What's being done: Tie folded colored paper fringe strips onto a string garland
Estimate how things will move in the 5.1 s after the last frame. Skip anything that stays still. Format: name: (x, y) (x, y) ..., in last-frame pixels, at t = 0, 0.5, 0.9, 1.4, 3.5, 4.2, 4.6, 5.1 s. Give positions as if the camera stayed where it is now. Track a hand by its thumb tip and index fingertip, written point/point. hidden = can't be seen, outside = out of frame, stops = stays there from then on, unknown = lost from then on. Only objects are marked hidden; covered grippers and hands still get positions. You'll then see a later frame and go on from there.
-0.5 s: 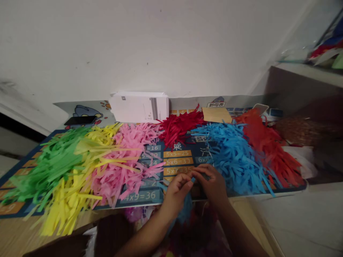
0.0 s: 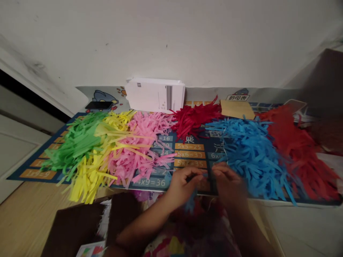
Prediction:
blue paper tassel: (191, 199) (189, 194) (184, 188) (177, 181) (109, 178) (122, 173) (123, 176) (157, 171)
left hand: (205, 174)/(203, 177) (203, 172)/(207, 173) (191, 161)/(193, 163) (181, 156)/(181, 158) (45, 165)/(62, 163) (71, 157)/(86, 156) (60, 158)/(83, 157) (155, 147)/(151, 149)
right hand: (211, 168)/(209, 170) (206, 173)/(205, 172) (213, 172)/(213, 169) (207, 183)/(205, 181) (181, 160)/(177, 156) (180, 164)/(175, 148) (215, 132)/(218, 131) (215, 131)/(218, 131)

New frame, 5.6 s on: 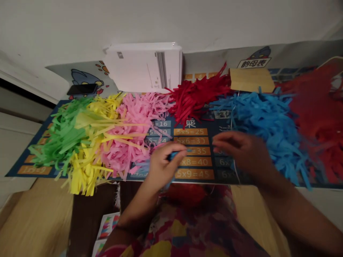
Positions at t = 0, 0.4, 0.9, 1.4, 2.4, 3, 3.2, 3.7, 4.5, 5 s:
blue paper tassel: (170, 161) (160, 167) (162, 168) (162, 169) stops
left hand: (184, 150)/(185, 151) (204, 156)/(205, 157) (207, 162)/(207, 163) (208, 164)/(208, 165) (210, 174)/(209, 171) (206, 171)/(207, 171) (204, 172)/(207, 171) (200, 166)/(205, 166) (198, 166)/(203, 166) (201, 167)/(204, 165)
right hand: (216, 138)/(213, 138) (209, 156)/(209, 156) (210, 162)/(210, 162) (211, 163)/(211, 164) (207, 170)/(210, 170) (210, 168)/(208, 167) (210, 169)/(207, 168) (207, 164)/(204, 164) (206, 164)/(204, 164) (206, 167)/(201, 165)

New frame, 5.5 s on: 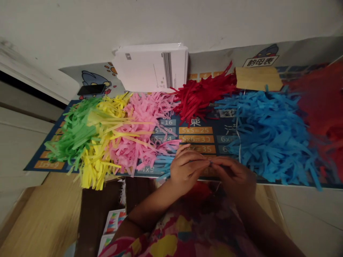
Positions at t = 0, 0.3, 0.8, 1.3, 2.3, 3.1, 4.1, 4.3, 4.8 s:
blue paper tassel: (165, 165) (165, 165) (169, 161) (189, 176) (183, 190) (190, 194) hidden hidden (184, 188)
white garland string: (238, 133) (238, 133) (238, 133) (237, 135) (202, 154) (230, 151) (269, 132) (261, 138) (261, 138)
left hand: (206, 164)/(211, 166) (207, 164)/(211, 165) (206, 163)/(202, 165) (196, 159)/(200, 160) (191, 155)/(187, 153) (202, 163)/(196, 162) (207, 197)/(204, 197) (211, 208)/(214, 203) (204, 139)/(206, 141)
right hand: (214, 163)/(210, 163) (214, 164)/(210, 164) (226, 136)/(223, 135) (243, 81)/(248, 88) (208, 160)/(200, 159) (201, 163)/(195, 155) (295, 74)/(300, 72) (219, 97)/(217, 95) (215, 91)/(212, 91)

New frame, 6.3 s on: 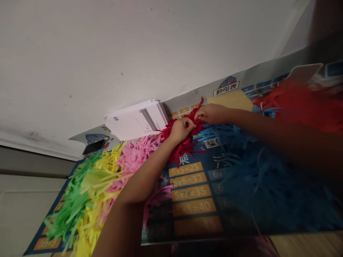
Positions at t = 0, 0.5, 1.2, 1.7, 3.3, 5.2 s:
dark red fringed paper sheet: hidden hidden hidden (187, 133) (105, 176) (200, 193)
left hand: (195, 126)/(193, 127) (199, 126)/(192, 126) (199, 125)/(190, 125) (196, 120)/(190, 122) (63, 180)/(83, 158) (195, 209)/(198, 197)
right hand: (201, 118)/(195, 120) (198, 115)/(202, 118) (203, 127)/(202, 129) (193, 138)/(193, 133) (104, 203)/(95, 161) (252, 231)/(248, 221)

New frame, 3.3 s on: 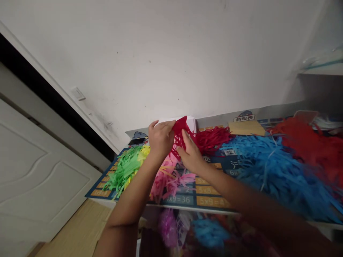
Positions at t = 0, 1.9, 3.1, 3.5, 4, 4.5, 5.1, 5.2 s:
dark red fringed paper sheet: (181, 133) (218, 180) (211, 181) (210, 180) (211, 180) (210, 177) stops
left hand: (171, 128)/(178, 123) (213, 190)/(216, 184) (199, 179)/(198, 182) (199, 178)/(198, 176) (206, 190)/(206, 185) (201, 181)/(201, 183) (196, 176)/(195, 182) (196, 176)/(194, 182)
right hand: (175, 147)/(175, 129) (254, 188)/(253, 188) (218, 176)/(223, 182) (219, 176)/(223, 175) (220, 188)/(216, 186) unknown

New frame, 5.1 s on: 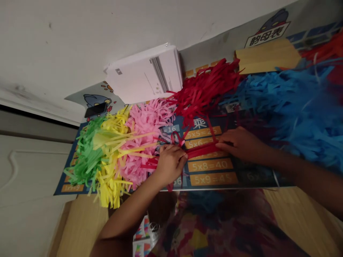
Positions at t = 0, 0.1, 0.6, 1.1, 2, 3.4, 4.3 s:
left hand: (186, 154)/(185, 160) (186, 153)/(183, 160) (187, 152)/(184, 152) (198, 155)/(192, 154) (186, 154)/(185, 158) (190, 157)/(189, 157) (201, 157)/(201, 154)
right hand: (216, 144)/(219, 148) (215, 143)/(220, 146) (214, 141)/(219, 142) (208, 147)/(210, 148) (215, 144)/(219, 147) (216, 149)/(217, 150) (206, 154)/(210, 157)

